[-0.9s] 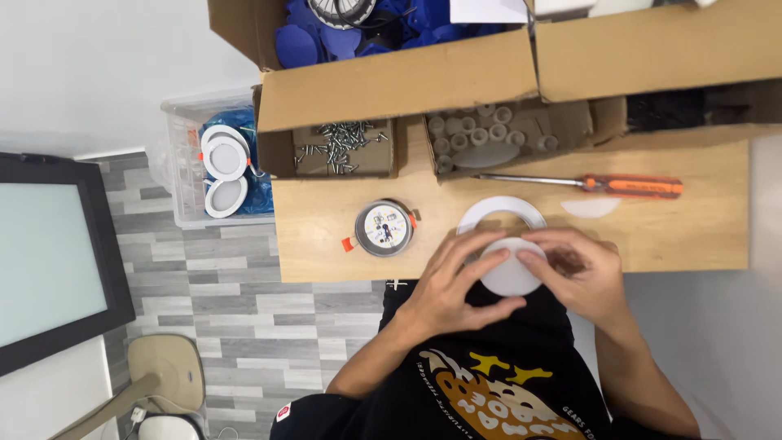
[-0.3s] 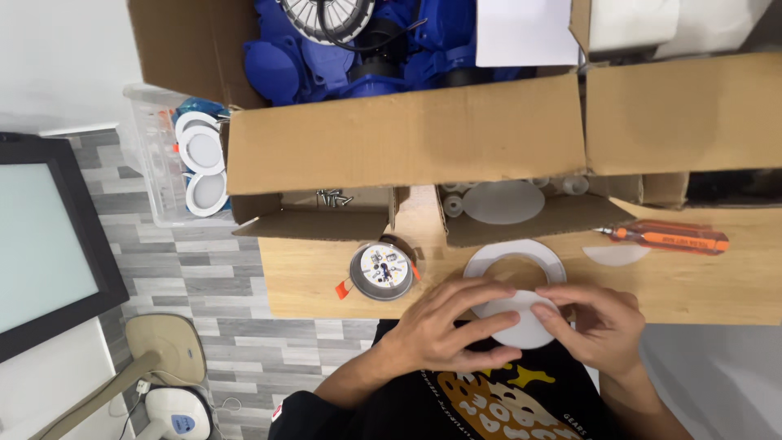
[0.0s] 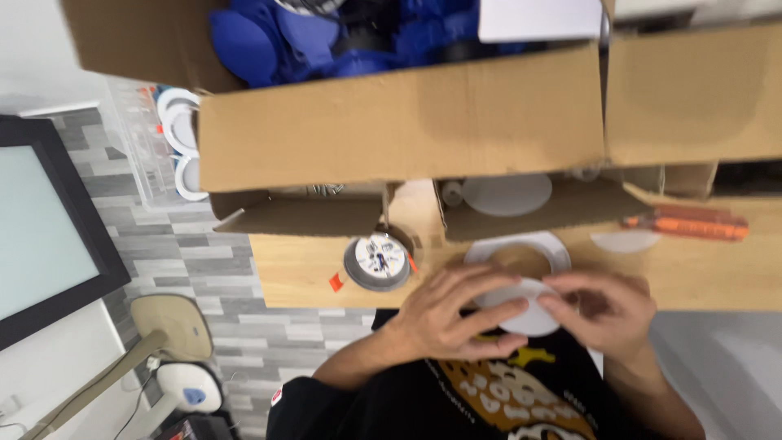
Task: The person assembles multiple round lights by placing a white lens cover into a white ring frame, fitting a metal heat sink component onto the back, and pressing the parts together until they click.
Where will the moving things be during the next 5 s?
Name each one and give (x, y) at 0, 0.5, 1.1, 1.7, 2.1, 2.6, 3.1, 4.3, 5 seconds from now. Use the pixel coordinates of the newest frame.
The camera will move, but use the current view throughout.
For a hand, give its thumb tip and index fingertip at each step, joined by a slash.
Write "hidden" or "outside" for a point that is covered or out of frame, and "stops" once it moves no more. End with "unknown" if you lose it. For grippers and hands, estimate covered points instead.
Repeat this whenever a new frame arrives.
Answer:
white round lens cover: (528, 307) (521, 298) (523, 300) (520, 290) stops
metal heat sink with orange clips: (378, 262) (378, 262) (378, 262) (378, 262) (378, 262) (378, 262) (378, 262) (378, 262) (447, 302)
left hand: (527, 338)/(521, 301) (527, 326)/(512, 278) (524, 324)/(517, 280) (522, 324)/(528, 320) (521, 322)/(524, 320) (520, 321)/(520, 318) (522, 322)/(512, 317) (413, 324)/(351, 281) (468, 377)/(424, 327)
right hand: (541, 297)/(553, 280) (618, 273)/(593, 267) (621, 266)/(592, 254) (619, 264)/(590, 252) (615, 267)/(588, 257) (590, 272)/(570, 264) (580, 279)/(561, 275) (581, 275)/(568, 277) (509, 348)/(541, 349)

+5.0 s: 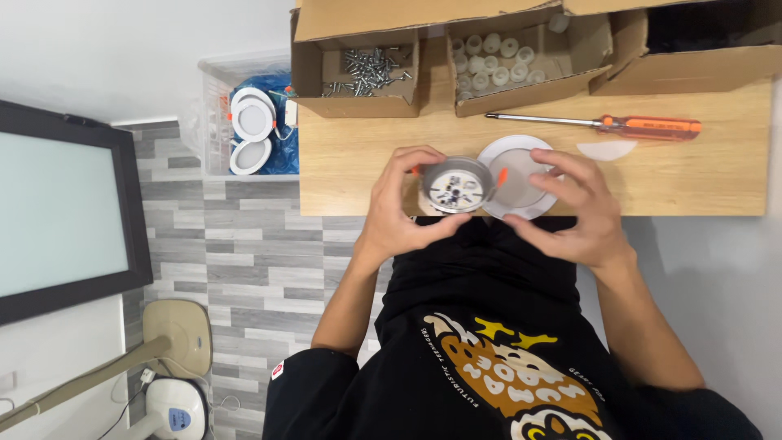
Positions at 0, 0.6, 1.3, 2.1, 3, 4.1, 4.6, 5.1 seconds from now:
metal heat sink with orange clips: (456, 186) (530, 176) (523, 176) (518, 179) (517, 180) (524, 181) stops
left hand: (471, 217)/(437, 160) (511, 195)/(501, 146) (510, 180)/(509, 147) (508, 188)/(508, 156) (505, 189)/(506, 158) (542, 208)/(553, 158) (541, 204)/(552, 167) (546, 209)/(552, 170)
right hand: (507, 207)/(530, 172) (539, 188)/(565, 160) (543, 164)/(547, 145) (534, 174)/(538, 154) (533, 176)/(535, 157) (539, 178)/(555, 167) (565, 164)/(561, 161) (604, 181)/(602, 148)

